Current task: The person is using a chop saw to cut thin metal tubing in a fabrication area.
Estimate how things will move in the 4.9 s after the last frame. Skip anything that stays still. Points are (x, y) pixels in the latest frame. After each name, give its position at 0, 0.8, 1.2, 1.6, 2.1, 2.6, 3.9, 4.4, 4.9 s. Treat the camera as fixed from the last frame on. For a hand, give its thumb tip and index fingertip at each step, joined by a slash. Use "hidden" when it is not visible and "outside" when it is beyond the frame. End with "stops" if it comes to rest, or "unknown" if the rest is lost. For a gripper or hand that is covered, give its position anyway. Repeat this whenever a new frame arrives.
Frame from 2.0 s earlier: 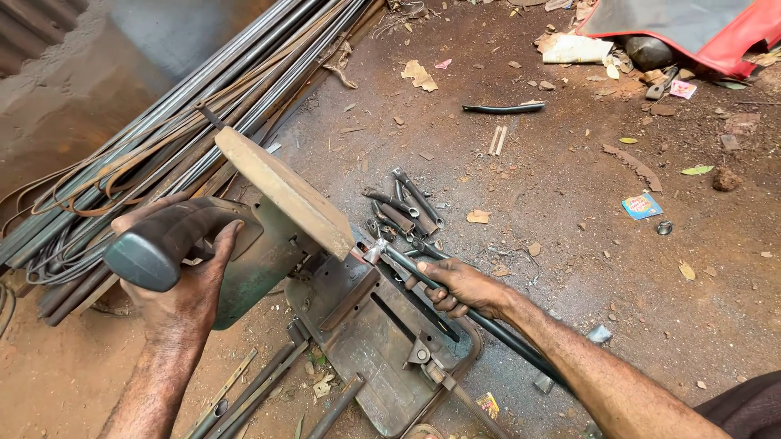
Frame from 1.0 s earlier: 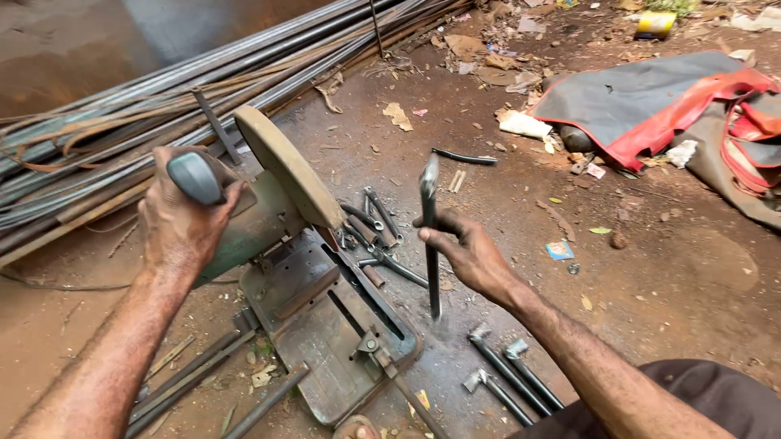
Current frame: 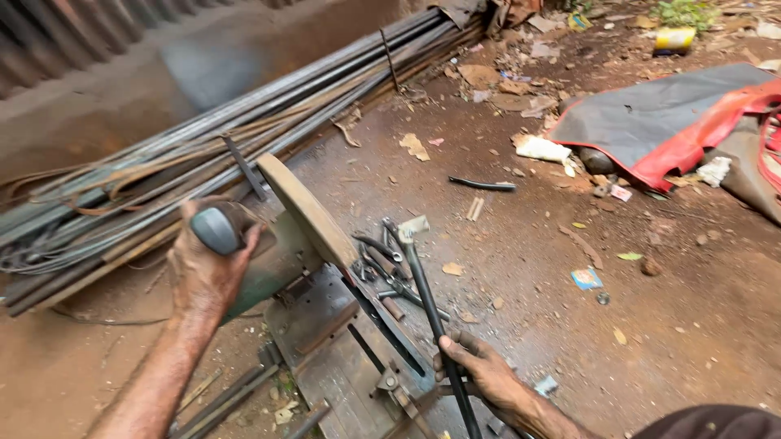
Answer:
dark metal tube with welded end sleeves: (444, 345) (447, 353) (445, 334) (469, 324) (477, 324) (488, 304) (490, 260) (478, 312) (441, 358)
left hand: (256, 224)/(213, 200) (287, 232)/(247, 196) (287, 222)/(264, 196) (295, 233)/(286, 209) (290, 226)/(282, 209) (296, 232)/(285, 213) (287, 227)/(276, 216) stops
right hand: (446, 341)/(438, 346) (407, 313)/(402, 297) (406, 310)/(401, 292) (414, 307)/(407, 286) (433, 303)/(409, 281) (436, 300)/(412, 276) (429, 275)/(405, 256) (416, 303)/(409, 287) (399, 324)/(396, 305)

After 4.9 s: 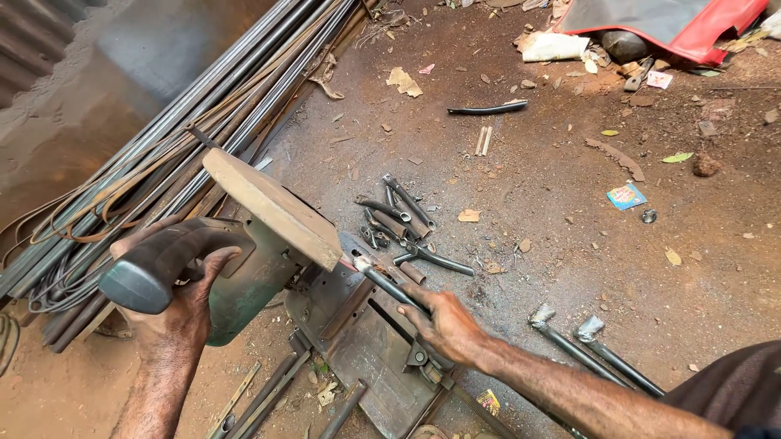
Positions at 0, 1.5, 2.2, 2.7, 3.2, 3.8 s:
dark metal tube with welded end sleeves: (458, 341) (455, 351) (476, 351) (461, 351) (451, 353) (447, 352)
right hand: (403, 313)/(398, 290) (408, 321)/(401, 292) (420, 326)/(409, 289) (409, 335)/(399, 293) (414, 343)/(394, 298) (405, 320)/(397, 296)

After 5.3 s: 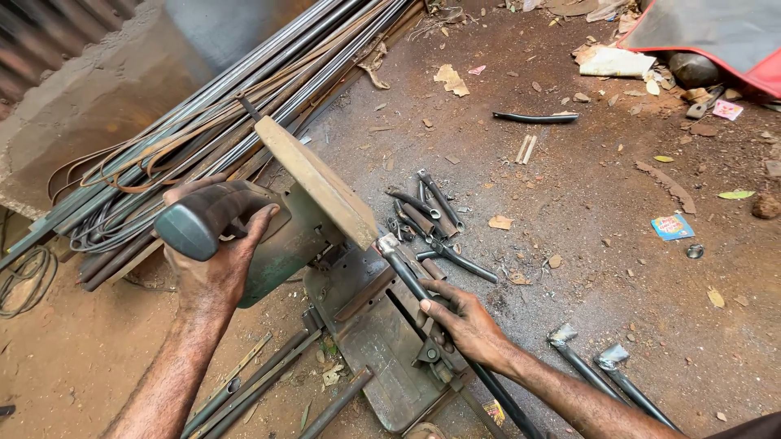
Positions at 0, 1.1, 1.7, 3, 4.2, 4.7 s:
dark metal tube with welded end sleeves: (464, 346) (466, 351) (470, 346) (490, 245) (518, 201) (523, 219)
left hand: (274, 214)/(231, 187) (275, 218)/(226, 188) (275, 220)/(238, 196) (297, 203)/(277, 179) (289, 220)/(268, 198) (283, 214)/(266, 195)
right hand: (424, 307)/(419, 286) (428, 321)/(428, 288) (429, 295)/(419, 291) (438, 251)/(444, 251) (447, 235)/(438, 216) (454, 243)/(439, 221)

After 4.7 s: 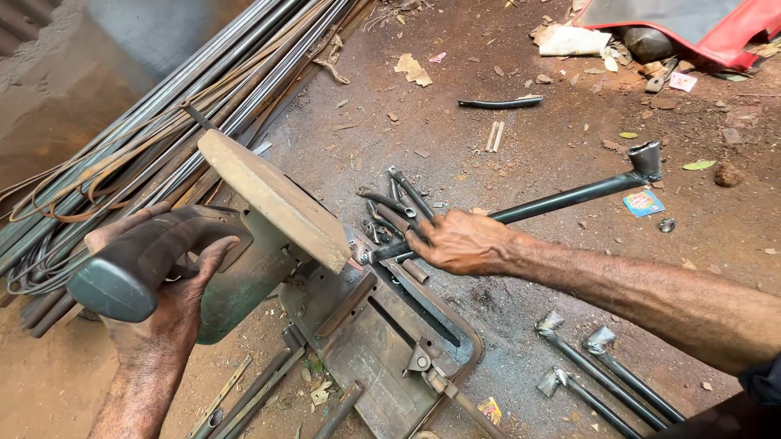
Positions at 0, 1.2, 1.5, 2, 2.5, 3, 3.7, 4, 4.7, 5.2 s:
dark metal tube with welded end sleeves: (503, 218) (455, 344) (458, 344) (456, 345) (446, 365) (440, 367) (468, 355) (470, 355) (463, 359) (458, 360)
left hand: (230, 245)/(206, 225) (228, 247)/(207, 234) (226, 238)/(208, 226) (228, 247)/(209, 237) (223, 247)/(195, 231) (217, 255)/(188, 238) stops
right hand: (432, 250)/(414, 227) (431, 333)/(410, 286) (440, 327)/(411, 284) (423, 326)/(411, 287) (409, 339)/(402, 297) (410, 344)/(401, 304) (418, 333)/(409, 303) (415, 314)/(406, 296) (412, 325)/(405, 288) (409, 333)/(399, 294)

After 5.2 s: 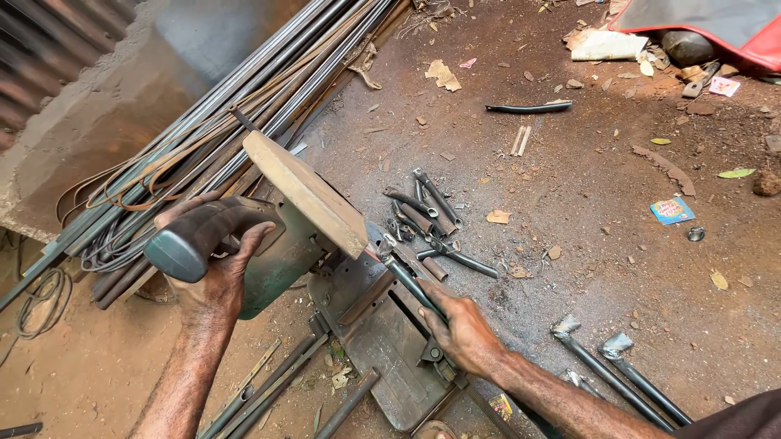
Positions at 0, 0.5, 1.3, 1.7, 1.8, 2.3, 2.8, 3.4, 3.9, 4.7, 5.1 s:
dark metal tube with welded end sleeves: (470, 345) (465, 345) (452, 351) (469, 352) (475, 348) (478, 349) (455, 348) (474, 346) (466, 349) (467, 343) (484, 331)
left hand: (267, 232)/(242, 214) (264, 231)/(241, 215) (264, 231)/(238, 214) (261, 231)/(237, 213) (261, 230)/(236, 212) (262, 230)/(237, 213) (265, 228)/(241, 213) (263, 235)/(243, 218) (263, 232)/(242, 216) (266, 233)/(245, 219) (259, 230)/(216, 205)
right hand: (425, 317)/(418, 281) (427, 317)/(420, 275) (415, 322)/(415, 286) (421, 310)/(417, 285) (423, 308)/(416, 286) (423, 307)/(419, 287) (417, 320)/(415, 283) (427, 292)/(412, 306) (412, 301)/(411, 282) (428, 294)/(412, 299) (439, 274)/(431, 291)

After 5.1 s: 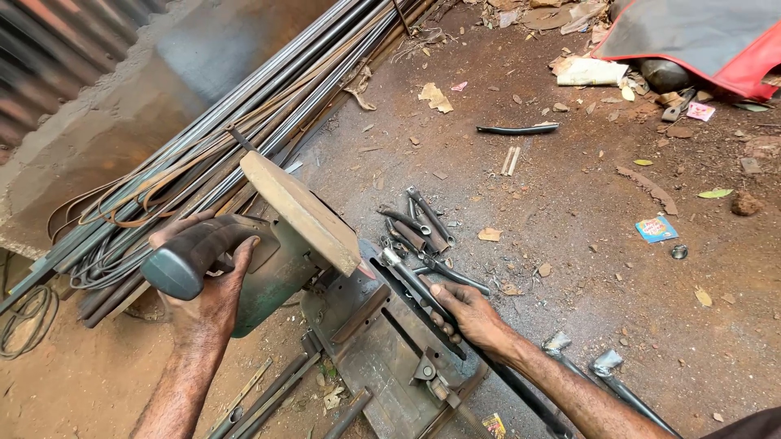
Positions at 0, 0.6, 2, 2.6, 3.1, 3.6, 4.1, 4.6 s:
dark metal tube with welded end sleeves: (478, 346) (482, 339) (503, 209) (467, 176) (455, 171) (463, 176) (465, 171) (462, 165)
left hand: (255, 245)/(212, 220) (249, 246)/(219, 227) (260, 245)/(201, 215) (272, 254)/(246, 227) (260, 261)/(249, 237) (269, 258)/(256, 234) (268, 256)/(256, 231) (264, 245)/(254, 227)
right hand: (433, 289)/(425, 306) (438, 292)/(443, 301) (413, 259)/(434, 245) (413, 245)/(428, 223) (416, 244)/(421, 221) (421, 241)/(416, 223) stops

